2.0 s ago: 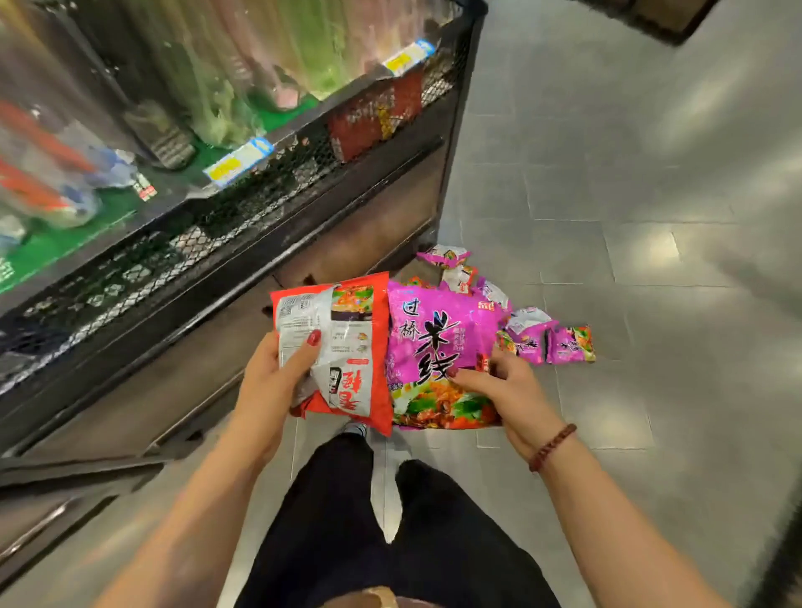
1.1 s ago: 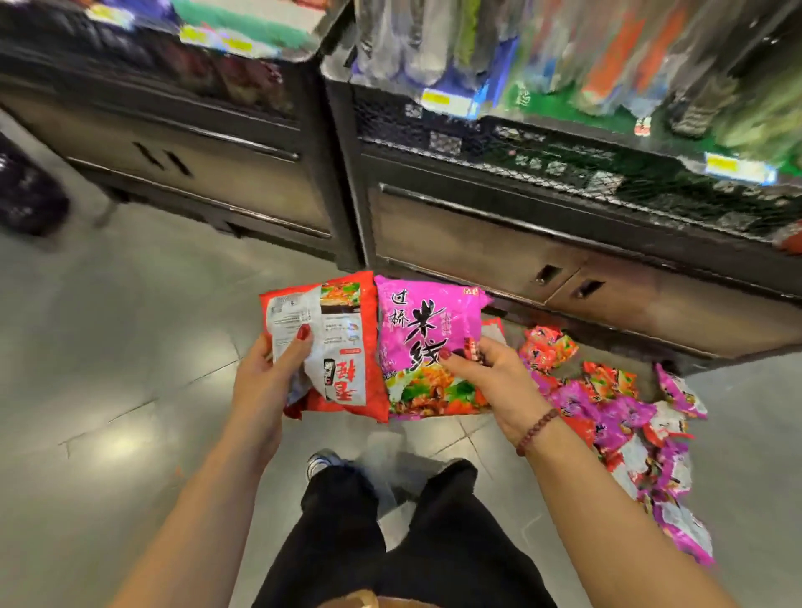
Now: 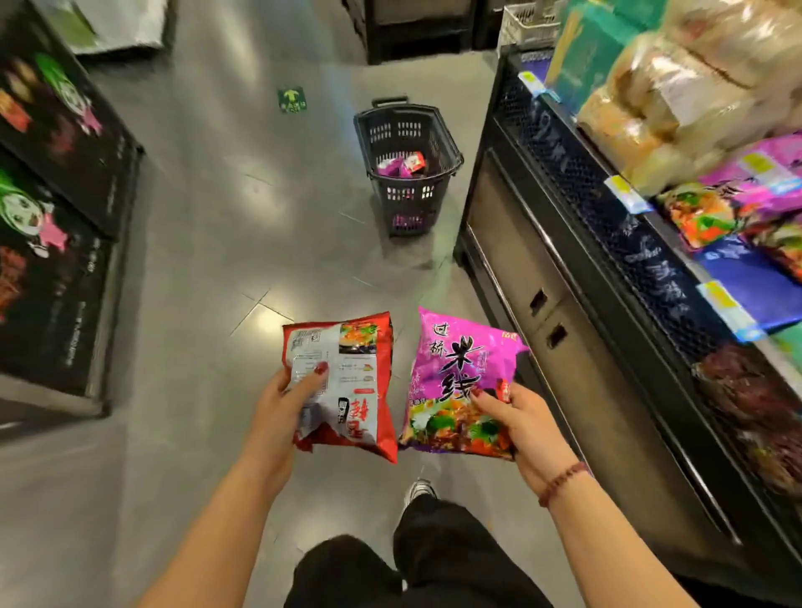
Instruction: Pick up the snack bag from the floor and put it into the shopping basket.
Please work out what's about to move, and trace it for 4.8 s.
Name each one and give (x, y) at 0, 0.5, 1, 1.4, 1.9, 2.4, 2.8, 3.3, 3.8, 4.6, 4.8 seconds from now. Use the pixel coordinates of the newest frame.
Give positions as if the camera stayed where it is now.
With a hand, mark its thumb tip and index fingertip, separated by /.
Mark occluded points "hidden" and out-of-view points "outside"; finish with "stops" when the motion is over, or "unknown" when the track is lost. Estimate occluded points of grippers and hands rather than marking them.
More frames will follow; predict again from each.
red noodle snack bag: (341, 384) (343, 208) (361, 105) (375, 61) (373, 65) (387, 124) (387, 151) stops
purple noodle snack bag: (461, 384) (426, 222) (422, 131) (425, 83) (420, 77) (417, 130) (413, 157) stops
left hand: (323, 370)/(325, 360) (330, 204)/(331, 198) (353, 100)/(355, 100) (365, 59)/(366, 61) (367, 62)/(367, 68) (384, 124)/(382, 127) (385, 149)/(383, 151) (387, 151)/(381, 152) (394, 81)/(398, 75) (419, 73)/(439, 78) (420, 106)/(445, 111)
right hand: (470, 394)/(469, 391) (425, 214)/(429, 219) (421, 118)/(422, 122) (428, 67)/(429, 71) (421, 68)/(422, 64) (418, 125)/(419, 120) (415, 149)/(415, 151) (418, 144)/(422, 146) (416, 84)/(423, 83) (421, 106)/(443, 110) (402, 147)/(422, 159)

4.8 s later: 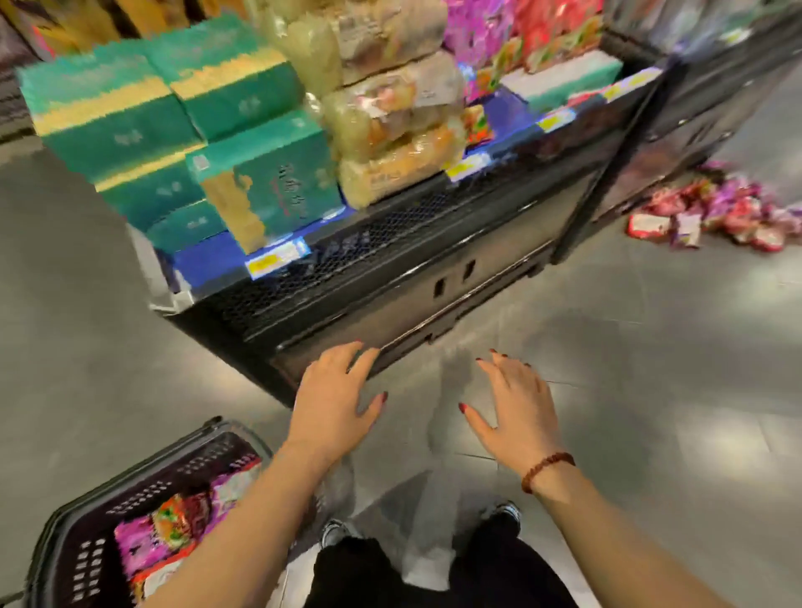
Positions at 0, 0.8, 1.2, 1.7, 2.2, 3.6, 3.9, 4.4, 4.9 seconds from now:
left hand: (381, 399)/(369, 360) (784, 297)/(785, 264) outside outside outside outside outside outside outside/(792, 207)
right hand: (465, 407)/(482, 367) outside outside outside outside outside outside outside outside

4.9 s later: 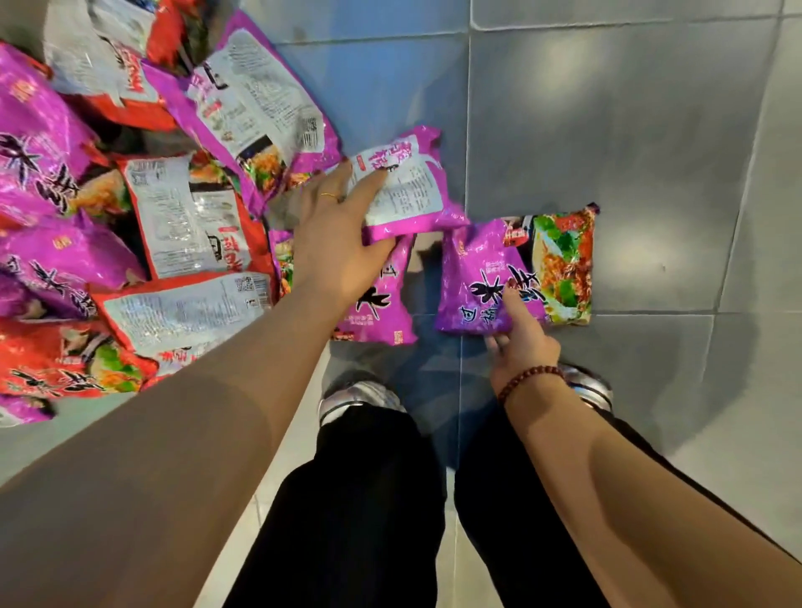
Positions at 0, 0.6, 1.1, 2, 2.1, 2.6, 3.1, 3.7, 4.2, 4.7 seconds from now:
purple noodle snack bag: (399, 188) (202, 108) hidden hidden hidden hidden hidden hidden hidden hidden
purple noodle snack bag: (516, 272) (678, 186) hidden hidden hidden hidden hidden hidden hidden hidden
left hand: (397, 229)/(375, 170) (198, 129)/(196, 84) unknown
right hand: (501, 287)/(508, 308) (667, 266)/(706, 195) unknown

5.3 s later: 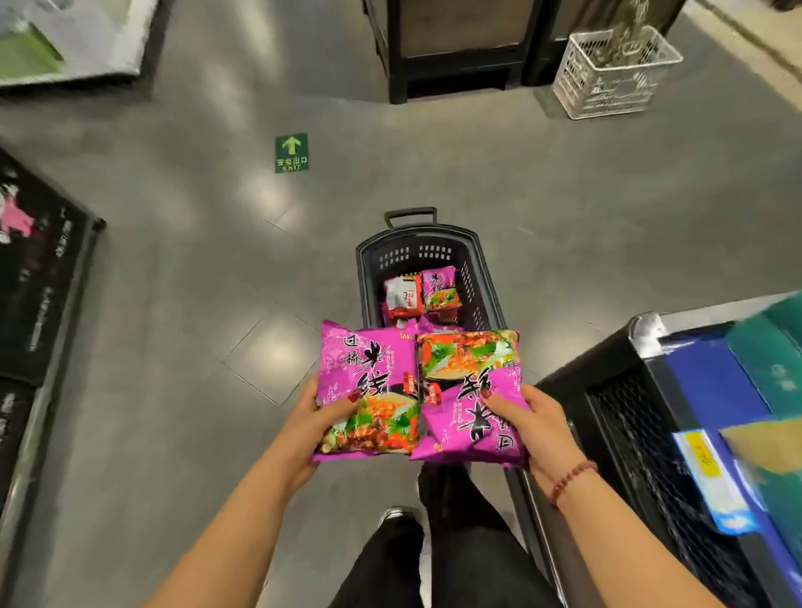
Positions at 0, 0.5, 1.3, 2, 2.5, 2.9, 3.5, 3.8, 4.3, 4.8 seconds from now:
purple noodle snack bag: (368, 390) (398, 296) (411, 325) (408, 312) (408, 312) (408, 312) hidden hidden hidden hidden
purple noodle snack bag: (469, 395) (470, 293) (447, 332) (450, 334) (450, 334) (450, 334) hidden hidden hidden hidden
left hand: (363, 407)/(350, 370) (400, 309)/(372, 294) (405, 336)/(402, 322) (414, 300)/(414, 284) (435, 290)/(452, 276) (486, 418)/(533, 417) outside unknown
right hand: (481, 396)/(485, 388) (475, 289)/(491, 287) (451, 333)/(457, 330) (457, 304)/(469, 295) (468, 319)/(493, 314) (492, 504)/(538, 521) outside unknown

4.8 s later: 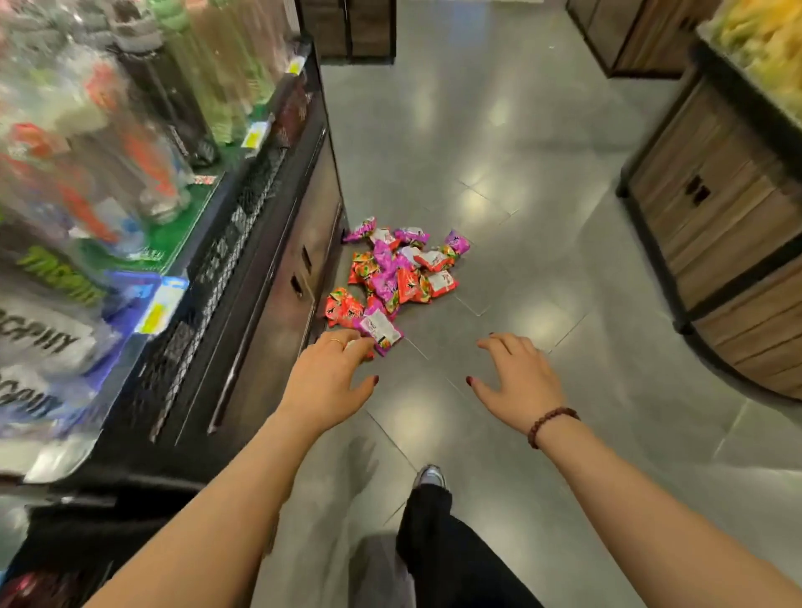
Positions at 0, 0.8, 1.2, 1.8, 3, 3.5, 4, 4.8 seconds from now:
red noodle snack bag: (412, 286) (412, 286) (412, 286) (412, 286) (407, 261) (388, 161) (407, 151) (571, 385)
red noodle snack bag: (434, 259) (434, 259) (434, 259) (434, 259) (437, 237) (422, 139) (430, 106) (516, 292)
left hand: (370, 385)/(366, 349) (394, 188)/(394, 171) (411, 155)/(402, 157) (420, 218)/(409, 222) (400, 256)/(392, 258) (382, 163)/(379, 159) (406, 154)/(400, 151) (599, 398)/(598, 415)
right hand: (469, 374)/(476, 340) (461, 177)/(469, 165) (471, 156)/(474, 152) (450, 211)/(454, 212) (444, 242)/(445, 239) (433, 147)/(429, 130) (434, 100)/(420, 100) (513, 272)/(464, 300)

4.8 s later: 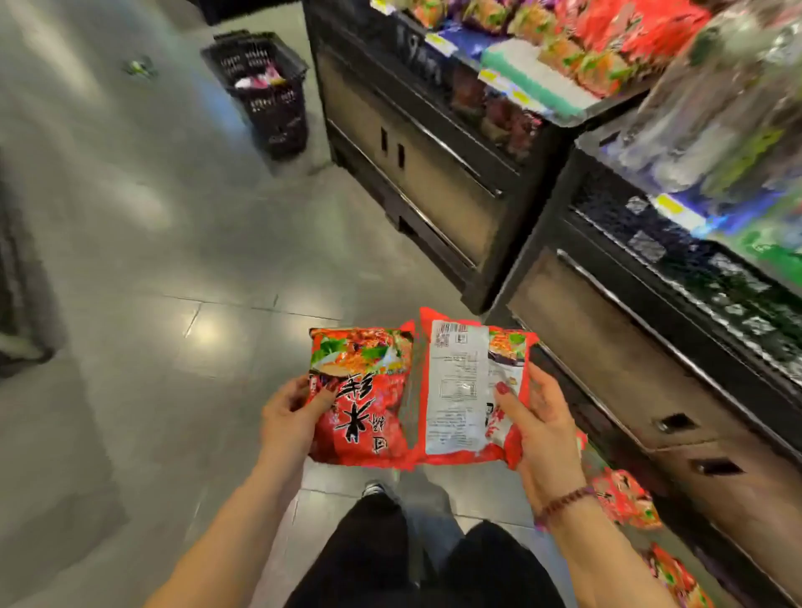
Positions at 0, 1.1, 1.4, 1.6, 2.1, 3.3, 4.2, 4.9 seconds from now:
red noodle snack bag: (361, 395) (234, 140) (204, 91) (188, 54) (185, 2) (253, 73) (262, 101) (248, 63)
red noodle snack bag: (472, 390) (295, 109) (255, 67) (239, 37) (228, 2) (274, 63) (282, 93) (267, 60)
left hand: (334, 390)/(329, 374) (212, 133)/(204, 138) (184, 84)/(179, 89) (171, 48)/(165, 50) outside (246, 74)/(246, 71) (265, 106)/(259, 93) (227, 11)/(224, 6)
right hand: (494, 385)/(508, 364) (306, 97)/(305, 91) (265, 59)/(265, 51) (248, 29)/(250, 23) outside (280, 61)/(279, 55) (280, 100)/(276, 87) (243, 10)/(246, 6)

